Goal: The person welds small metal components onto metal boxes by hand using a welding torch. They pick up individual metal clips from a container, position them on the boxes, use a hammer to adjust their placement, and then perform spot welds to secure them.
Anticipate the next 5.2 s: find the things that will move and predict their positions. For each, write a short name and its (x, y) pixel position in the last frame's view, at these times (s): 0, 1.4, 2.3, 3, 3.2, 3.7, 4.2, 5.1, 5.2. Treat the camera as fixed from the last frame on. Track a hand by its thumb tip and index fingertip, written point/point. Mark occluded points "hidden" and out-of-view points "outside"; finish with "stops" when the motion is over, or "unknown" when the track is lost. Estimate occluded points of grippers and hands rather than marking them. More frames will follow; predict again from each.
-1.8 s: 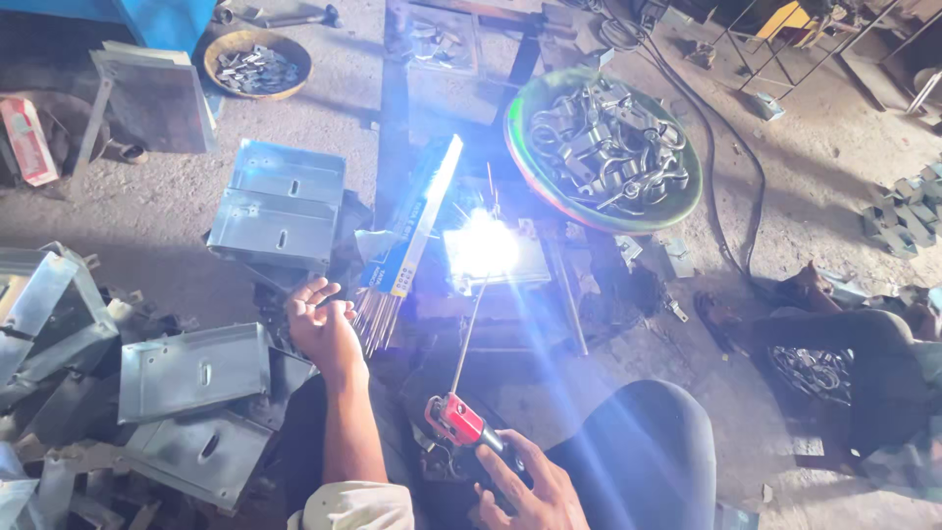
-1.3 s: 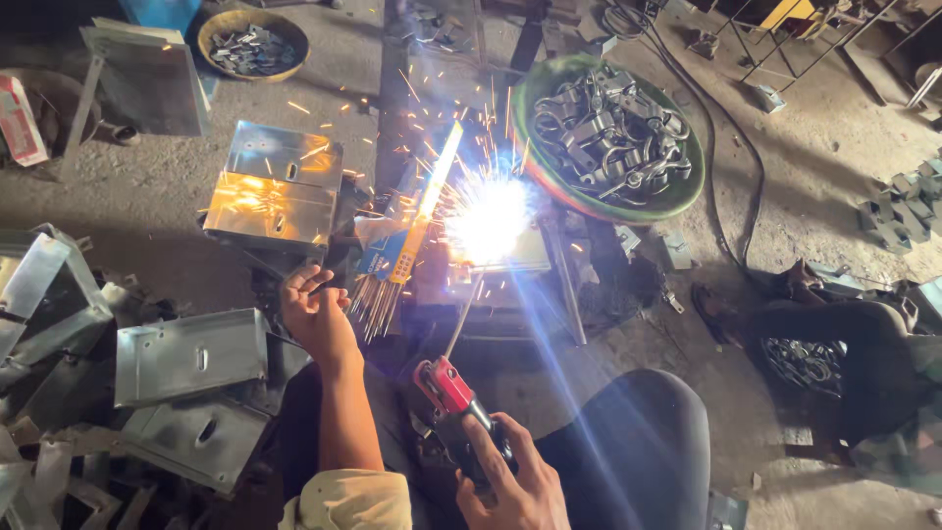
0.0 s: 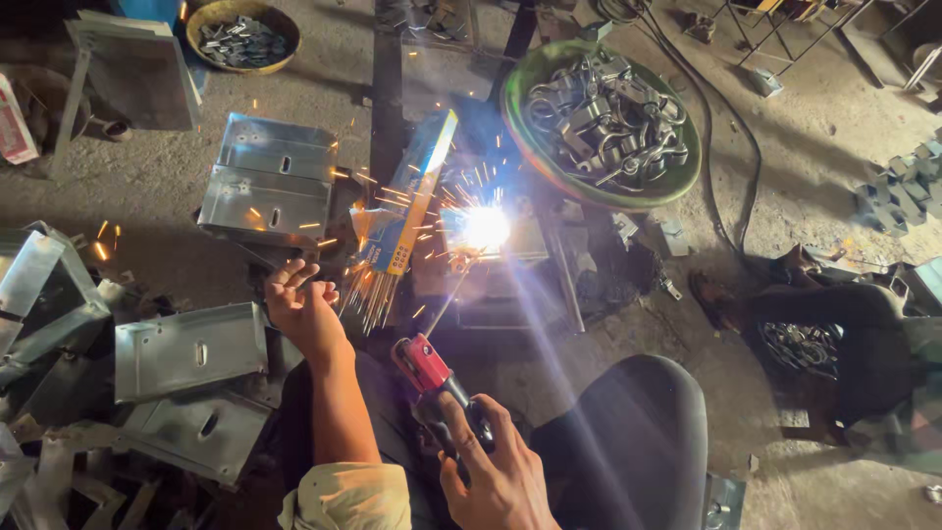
red and black welding electrode holder: (433, 377) (692, 461) (723, 464) stops
galvanized metal box with ring latch: (493, 236) (493, 236) (533, 294) outside (697, 526) (715, 191) hidden hidden hidden
slotted galvanized metal box: hidden hidden hidden hidden hidden hidden outside (120, 324) (255, 282)
small flat metal washer plate: hidden hidden hidden hidden hidden (344, 351) (134, 505) hidden hidden
left hand: (322, 286)/(299, 265) (436, 291)/(411, 211) (502, 323)/(500, 342) (463, 381)/(453, 337) (326, 379)/(315, 346) (348, 373)/(332, 341) (158, 468)/(111, 455) outside/(3, 384) (124, 331)/(128, 317)
right hand: (451, 463)/(447, 395) (701, 445)/(673, 448) (612, 426)/(626, 388) (711, 500)/(705, 515) (705, 480)/(697, 494) (853, 255)/(859, 242) (517, 383)/(501, 359) (500, 384)/(486, 351) (496, 381)/(487, 351)

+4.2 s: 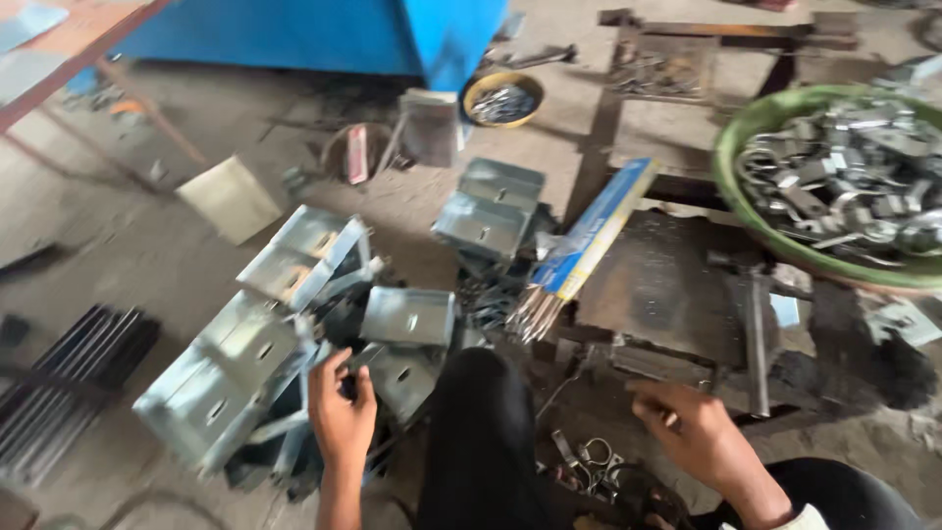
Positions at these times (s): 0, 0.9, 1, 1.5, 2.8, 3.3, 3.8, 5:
slotted galvanized metal box: (250, 344) (366, 264) (441, 255) (659, 304) (649, 327) (663, 329) stops
left hand: (364, 369)/(345, 350) (303, 284)/(312, 283) (367, 269)/(371, 262) (626, 354)/(642, 352) (659, 405)/(672, 385) (658, 334)/(656, 324) (656, 329)/(654, 321) (630, 322)/(636, 323)
right hand: (646, 412)/(636, 384) (633, 412)/(628, 377) (630, 409)/(628, 377) (706, 353)/(706, 336) (795, 211)/(801, 216) (785, 219)/(797, 205) (815, 215)/(837, 237) (664, 384)/(652, 376)

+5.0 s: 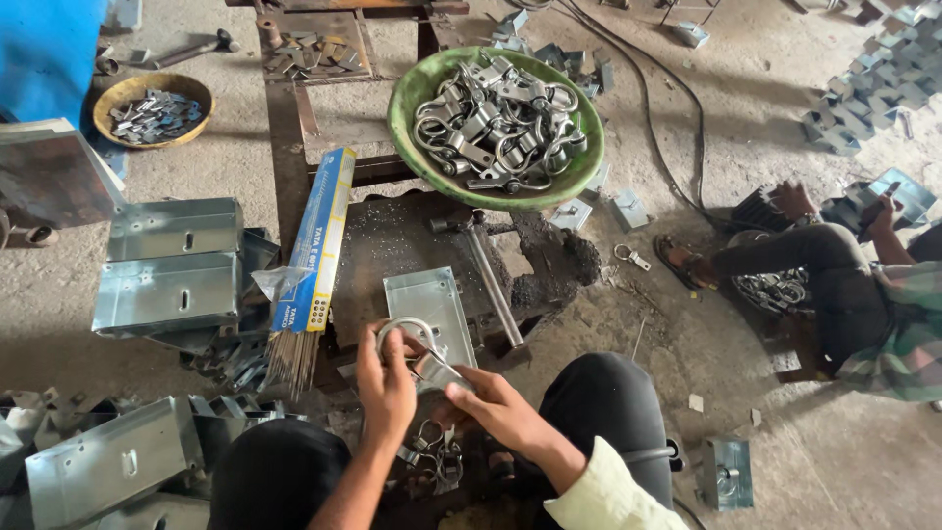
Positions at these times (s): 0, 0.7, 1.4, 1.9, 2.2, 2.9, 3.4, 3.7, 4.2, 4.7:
metal ring clip: (417, 350) (439, 364) (483, 374) (438, 337) (424, 330) (435, 331) (448, 334) (449, 332) (442, 345) hidden
ball-peen hammer with metal handle: (493, 281) (493, 281) (493, 281) (493, 281) (493, 282) (505, 307) (650, 399) (688, 405) (494, 353) (546, 341)
left hand: (401, 335)/(408, 331) (432, 353)/(435, 357) (507, 400)/(494, 396) (455, 376)/(456, 360) (441, 365)/(440, 352) (465, 385)/(449, 343) (478, 384)/(463, 348) (480, 384)/(463, 351) (475, 395)/(458, 376) (452, 306)/(426, 325)
right hand: (452, 381)/(442, 375) (463, 383)/(474, 397) (479, 381)/(478, 371) (502, 345)/(496, 321) (507, 323)/(516, 298) (508, 367)/(507, 346) (593, 461)/(599, 435) (569, 411)/(565, 398) (497, 383)/(499, 337) (532, 353)/(550, 318)

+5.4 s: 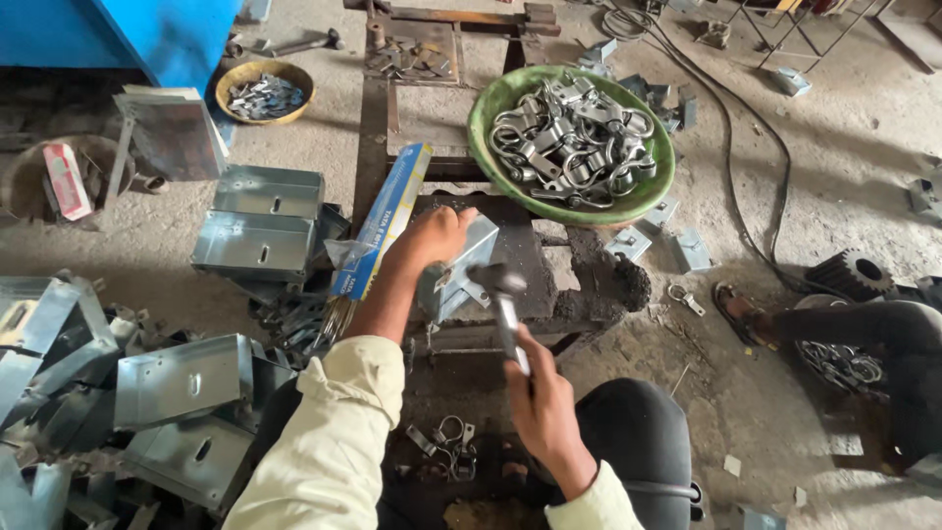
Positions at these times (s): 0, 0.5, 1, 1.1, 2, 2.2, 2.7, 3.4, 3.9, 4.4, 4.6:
red and black welding electrode holder: (696, 502) (696, 502) (696, 502) (696, 502) (696, 502) (696, 502) (698, 513) (754, 410) (714, 445) (661, 370) (666, 372)
ball-peen hammer with metal handle: (514, 342) (518, 325) (530, 338) (538, 340) (513, 300) stops
left hand: (469, 211)/(450, 237) (470, 211)/(454, 234) (462, 210)/(447, 240) (432, 212)/(435, 251) (435, 270)/(427, 245) (446, 271)/(438, 242) (446, 262)/(437, 239) (440, 265)/(437, 243) (441, 248)/(440, 242) (445, 254)/(446, 246) (445, 254)/(446, 249)
right hand: (513, 371)/(520, 335) (520, 343)/(519, 316) (529, 345)/(536, 322) (527, 343)/(543, 317) (659, 373)/(669, 352) (735, 500)/(744, 492) (698, 479)/(688, 470) (741, 431)/(769, 409) (650, 463)/(745, 454) (625, 407)/(692, 379) (628, 410)/(698, 384)

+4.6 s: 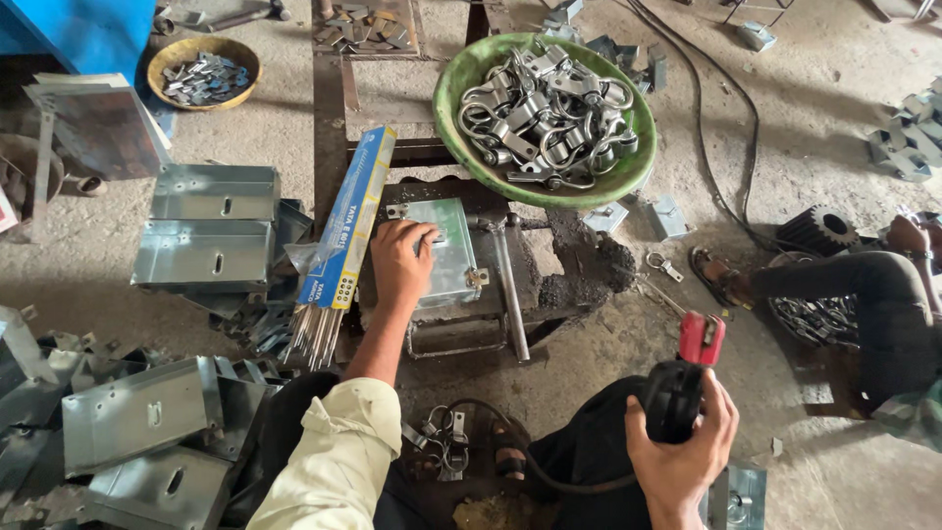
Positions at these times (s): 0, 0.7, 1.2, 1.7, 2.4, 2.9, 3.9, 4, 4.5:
red and black welding electrode holder: (687, 371) (683, 371) (676, 383) (629, 369) (609, 366) stops
right hand: (636, 400)/(713, 375) (630, 402)/(696, 381) (614, 429)/(704, 408) (575, 414)/(642, 389) (561, 412)/(624, 386) (562, 412)/(620, 383) stops

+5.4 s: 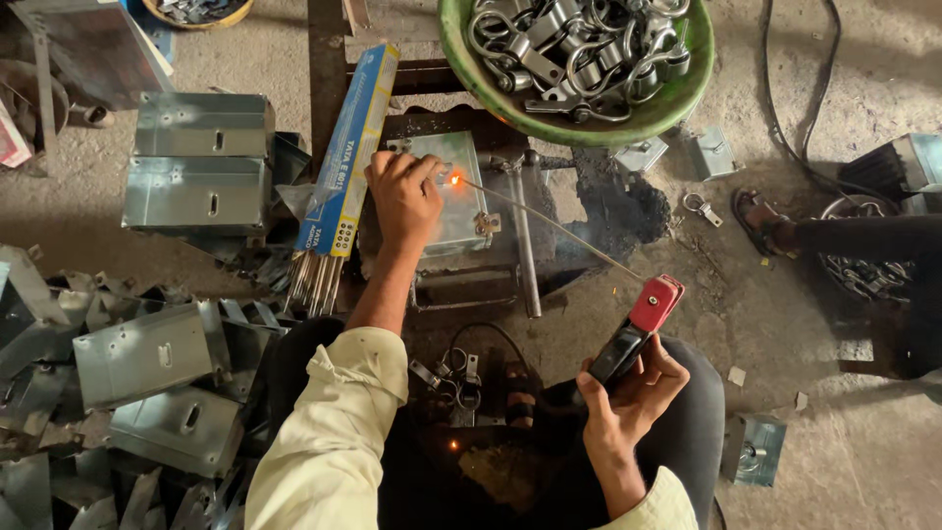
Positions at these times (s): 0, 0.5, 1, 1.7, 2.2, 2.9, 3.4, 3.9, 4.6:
red and black welding electrode holder: (639, 328) (636, 329) (659, 333) (753, 467) (775, 489) (775, 489) (775, 489) (775, 489) (721, 442)
slotted galvanized metal box: (446, 193) (447, 193) (447, 193) (449, 197) (457, 179) (442, 247) (500, 287) (517, 277) (452, 200)
metal ring clip: hidden hidden hidden hidden hidden (437, 269) (491, 306) (504, 296) hidden
small flat metal washer plate: (447, 178) hidden hidden (452, 183) (456, 161) hidden hidden hidden (452, 185)
left hand: (430, 172)/(437, 164) (433, 177)/(439, 162) (434, 171)/(439, 166) (441, 173)/(431, 155) (510, 229)/(416, 208) (373, 307)/(470, 291) (441, 335)/(487, 318) (457, 328)/(497, 305) (410, 251)/(389, 163)
right hand: (581, 370)/(650, 346) (580, 373)/(646, 350) (601, 364)/(674, 347) (775, 449)/(742, 432) (777, 411)/(763, 406) (524, 451)/(528, 412) (482, 392)/(475, 330) (507, 402)/(503, 346) (726, 431)/(667, 438)

